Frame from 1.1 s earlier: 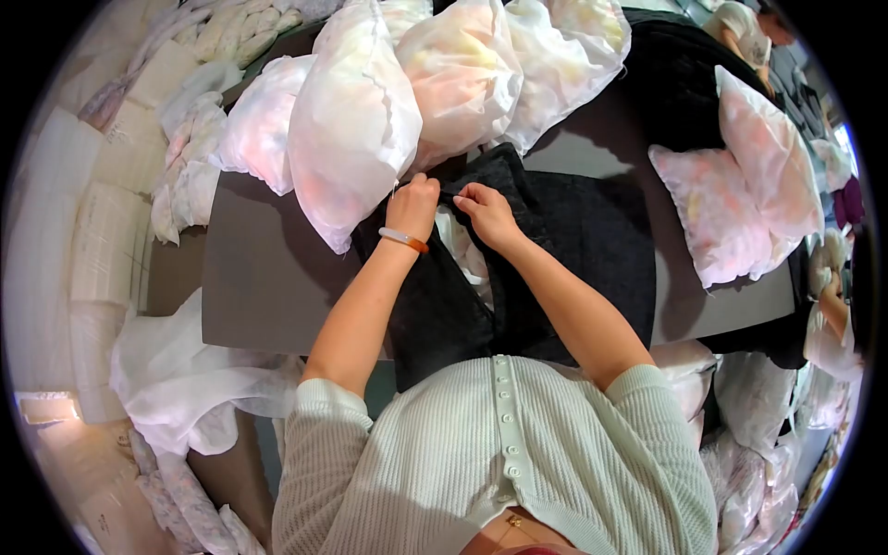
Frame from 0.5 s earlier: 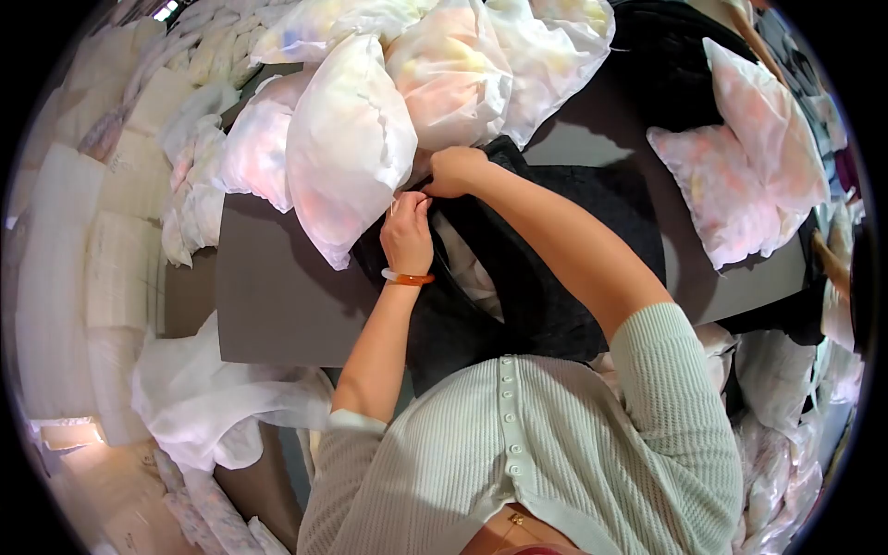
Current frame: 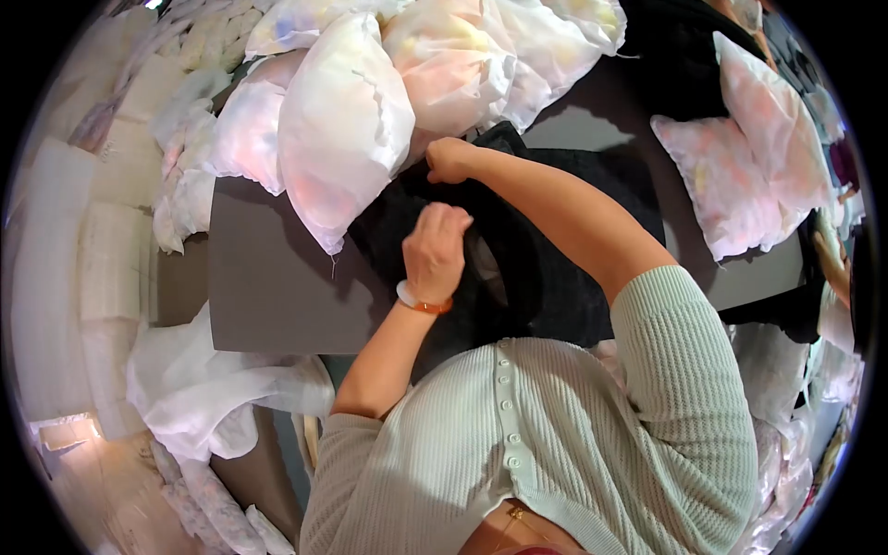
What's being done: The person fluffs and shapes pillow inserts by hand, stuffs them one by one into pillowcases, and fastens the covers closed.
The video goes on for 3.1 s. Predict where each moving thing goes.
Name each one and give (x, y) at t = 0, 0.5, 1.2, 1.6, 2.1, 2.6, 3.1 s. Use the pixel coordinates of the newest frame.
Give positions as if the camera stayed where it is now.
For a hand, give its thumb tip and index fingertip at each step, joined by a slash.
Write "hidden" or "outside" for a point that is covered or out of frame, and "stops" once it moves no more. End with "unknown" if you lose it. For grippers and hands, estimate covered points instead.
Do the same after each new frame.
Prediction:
black pillow cover with insert: (461, 247) (472, 251) (474, 257) (469, 252) (488, 250) (517, 228) (546, 303)
left hand: (465, 218)/(461, 218) (476, 254)/(473, 255) (505, 317)/(499, 313) (443, 270)/(438, 253) (464, 224)/(448, 184) (425, 278)/(411, 238) (464, 269)/(477, 254)
right hand: (429, 181)/(439, 173) (453, 212)/(467, 204) (454, 191)/(470, 197) (477, 295)/(470, 251) (470, 327)/(457, 293) (619, 296)/(635, 248) (639, 315)/(655, 285)

